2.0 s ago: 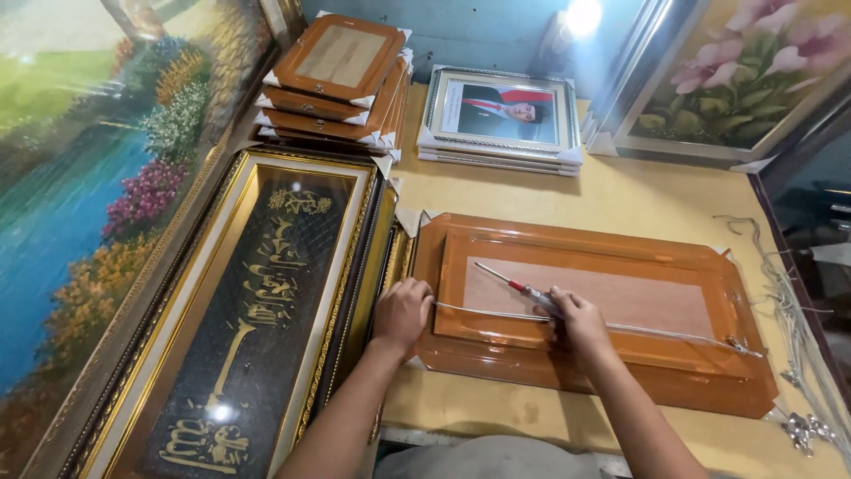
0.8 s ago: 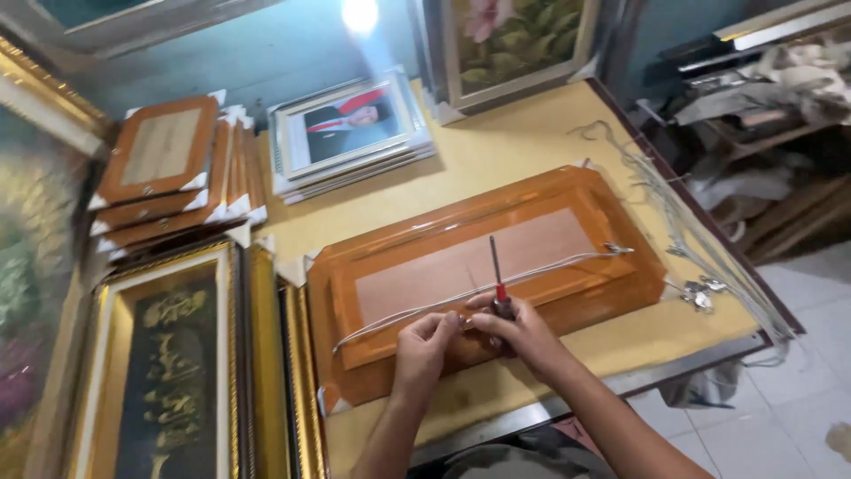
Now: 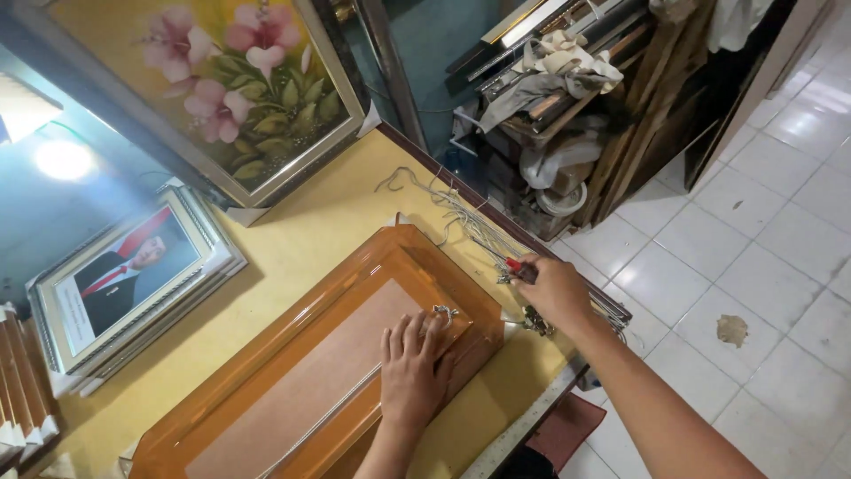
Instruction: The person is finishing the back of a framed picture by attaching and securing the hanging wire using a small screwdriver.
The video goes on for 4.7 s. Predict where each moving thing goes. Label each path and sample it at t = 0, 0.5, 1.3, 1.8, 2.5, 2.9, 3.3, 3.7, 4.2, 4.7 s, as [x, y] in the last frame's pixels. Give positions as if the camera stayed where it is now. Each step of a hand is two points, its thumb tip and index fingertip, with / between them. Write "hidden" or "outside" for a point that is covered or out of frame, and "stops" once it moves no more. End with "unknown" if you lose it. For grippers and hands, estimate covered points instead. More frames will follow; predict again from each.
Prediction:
red-handled screwdriver: [516, 266] [494, 270] [275, 430] outside outside outside outside [222, 463] [210, 465] outside
silvery hanging wire: [346, 399] [337, 410] outside outside outside outside outside outside outside outside
small metal hanger ring: [443, 313] [443, 313] [291, 454] outside outside outside outside [236, 477] outside outside
left hand: [450, 353]/[440, 318] [424, 341]/[428, 343] outside outside outside outside outside outside outside outside
right hand: [513, 284]/[517, 271] [488, 287]/[497, 275] outside/[264, 459] outside outside outside outside outside outside/[202, 475] outside

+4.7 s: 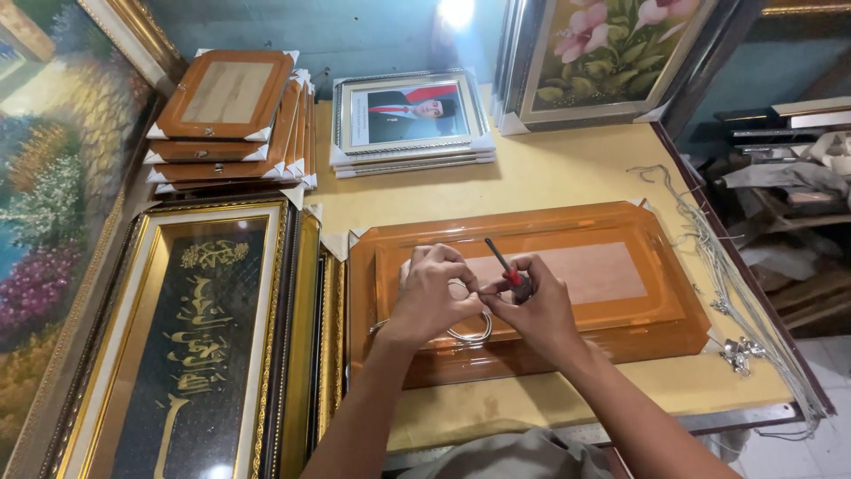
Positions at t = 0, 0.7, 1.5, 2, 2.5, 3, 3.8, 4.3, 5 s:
red-handled screwdriver: [513, 277] [506, 270] [516, 258] [508, 259] [505, 260] [507, 263] [507, 255] [503, 252] [500, 245]
left hand: [477, 301]/[471, 297] [473, 288]/[473, 279] [469, 275]/[460, 273] [447, 274]/[442, 255] [464, 284]/[465, 282] [469, 300]/[466, 296] [475, 298]/[471, 292] [466, 301]/[467, 285] [469, 299]/[463, 291]
right hand: [490, 299]/[506, 279] [490, 294]/[495, 274] [489, 281]/[484, 271] [483, 284]/[472, 264] [477, 287]/[482, 275] [480, 292]/[482, 277] [485, 293]/[494, 275] [481, 290]/[493, 274] [479, 288]/[492, 267]

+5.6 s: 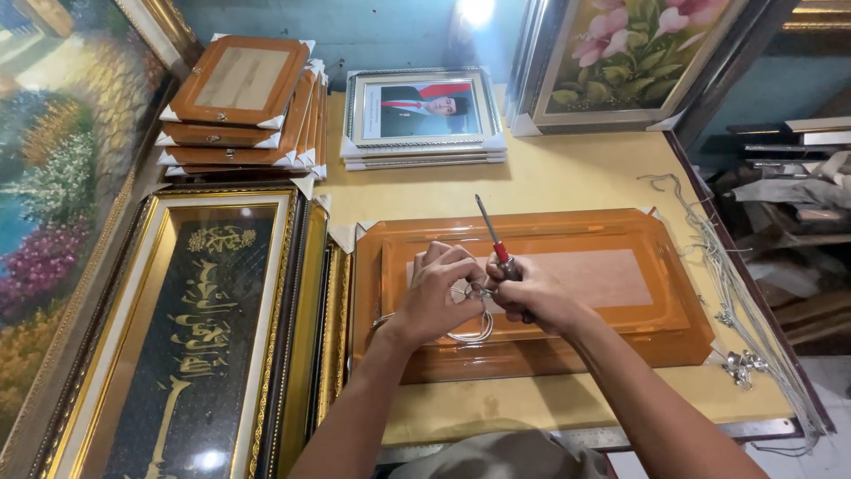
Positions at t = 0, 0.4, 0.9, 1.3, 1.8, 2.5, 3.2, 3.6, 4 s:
red-handled screwdriver: [500, 250] [507, 246] [508, 245] [505, 248] [522, 248] [508, 248] [503, 255] [517, 245] [510, 251]
silvery hanging wire: [473, 337] [471, 337] [470, 336] [471, 337] [471, 334] [468, 335] [467, 339] [431, 310] [431, 329]
small metal hanger ring: [487, 291] [476, 286] [475, 284] [471, 284] [472, 287] [473, 288] [483, 290] [492, 276] [481, 278]
left hand: [479, 301]/[476, 293] [468, 299]/[466, 290] [464, 298]/[465, 286] [462, 297]/[463, 290] [466, 297]/[463, 291] [469, 298]/[467, 289] [479, 291]/[471, 285] [435, 288]/[437, 269] [477, 285]/[475, 277]
right hand: [494, 297]/[496, 275] [481, 292]/[497, 270] [482, 288]/[499, 268] [483, 288]/[497, 272] [518, 258]/[520, 257] [475, 282]/[491, 274] [483, 299]/[497, 280] [492, 280]/[501, 264] [485, 276]/[492, 267]

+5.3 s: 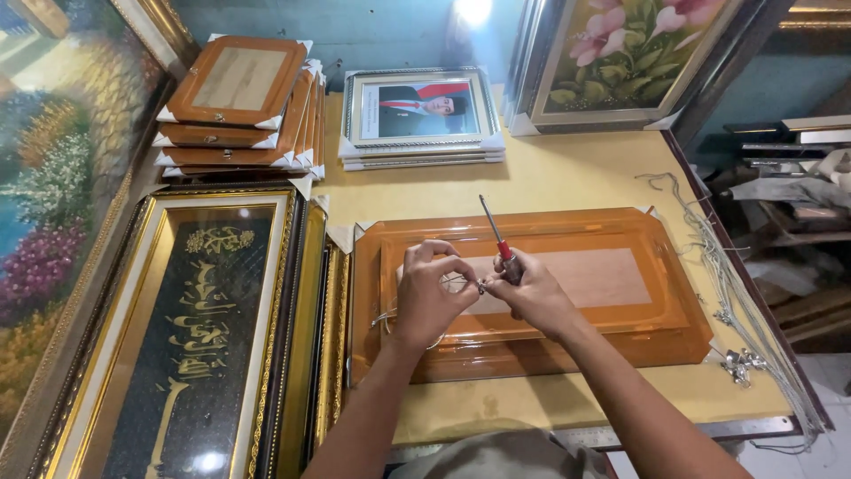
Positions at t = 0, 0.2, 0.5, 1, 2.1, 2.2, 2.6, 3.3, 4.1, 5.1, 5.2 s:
red-handled screwdriver: [504, 250] [503, 247] [504, 262] [498, 270] [487, 274] [485, 274] [510, 253] [511, 255] [501, 262] [536, 265] [544, 265]
silvery hanging wire: [436, 326] [400, 311] [398, 315] [404, 314] [436, 335] [437, 335] [436, 335] [439, 334] [439, 333] [431, 308] [426, 310]
left hand: [471, 288]/[470, 285] [475, 290]/[472, 289] [469, 290]/[465, 292] [475, 292]/[476, 290] [475, 294]/[470, 300] [480, 296]/[476, 301] [480, 287]/[481, 294] [476, 293]/[471, 302] [470, 293]/[466, 304] [425, 266]/[413, 255] [403, 255]/[389, 245]
right hand: [490, 285]/[493, 273] [486, 278]/[493, 268] [487, 290]/[497, 277] [489, 292]/[501, 280] [483, 300]/[493, 282] [486, 298]/[495, 280] [484, 288]/[497, 274] [487, 290]/[497, 276] [480, 287]/[492, 282] [521, 291]/[525, 283] [537, 291]/[535, 281]

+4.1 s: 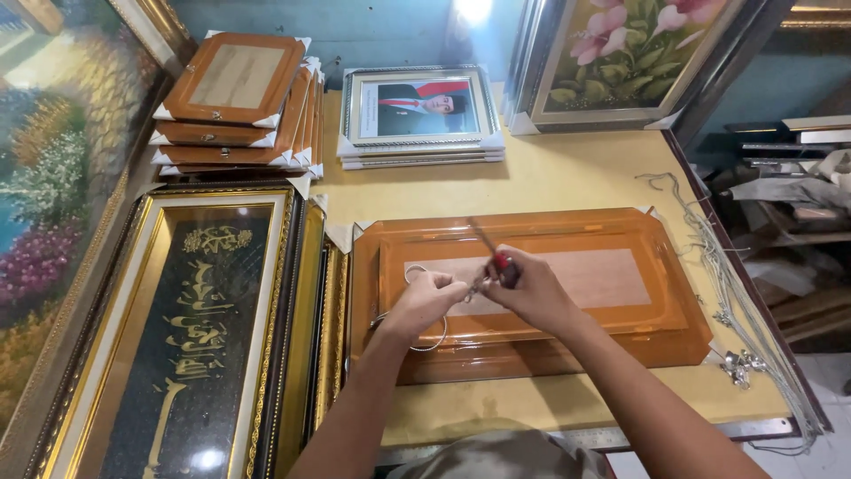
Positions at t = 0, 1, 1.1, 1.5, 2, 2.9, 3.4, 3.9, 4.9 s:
red-handled screwdriver: [499, 261] [533, 264] [541, 264] [544, 262] [463, 277] [533, 231] [634, 214] [633, 211] [488, 276]
silvery hanging wire: [436, 333] [428, 308] [422, 309] [422, 295] [429, 293] [453, 265] [454, 246] [468, 251] [503, 233]
small metal hanger ring: [477, 283] hidden hidden hidden [538, 285] stops
left hand: [467, 292]/[463, 303] [422, 265]/[410, 253] [400, 253]/[386, 244] [374, 297]/[377, 278] [412, 313]/[405, 290] [416, 289]/[419, 278] [260, 257]/[255, 247] [297, 238]/[296, 223] [467, 300]/[461, 285]
right hand: [477, 286]/[489, 281] [519, 290]/[523, 282] [535, 290]/[532, 280] [531, 279]/[534, 273] [447, 299]/[446, 290] [515, 260]/[524, 257] [618, 241]/[625, 239] [630, 233]/[635, 236] [473, 294]/[466, 283]

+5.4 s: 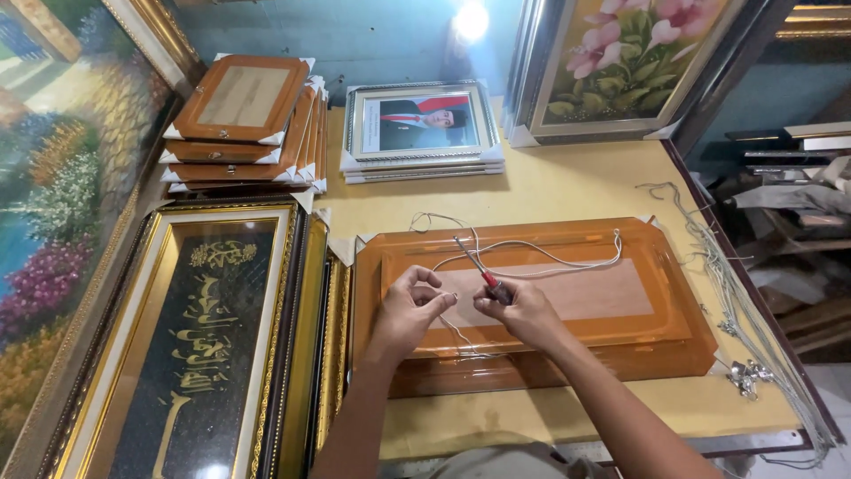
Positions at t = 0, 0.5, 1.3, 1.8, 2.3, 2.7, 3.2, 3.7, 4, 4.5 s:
red-handled screwdriver: [489, 279] [491, 278] [506, 272] [513, 271] [508, 274] [504, 277] [496, 281] [509, 276] [507, 284] [497, 288]
left hand: [448, 301]/[442, 286] [456, 307]/[452, 285] [468, 303]/[458, 285] [472, 305]/[457, 289] [472, 302]/[470, 295] [471, 302]/[471, 299] [471, 309]/[471, 308] [479, 312]/[480, 310] [456, 301]/[454, 300] [485, 298]/[481, 293]

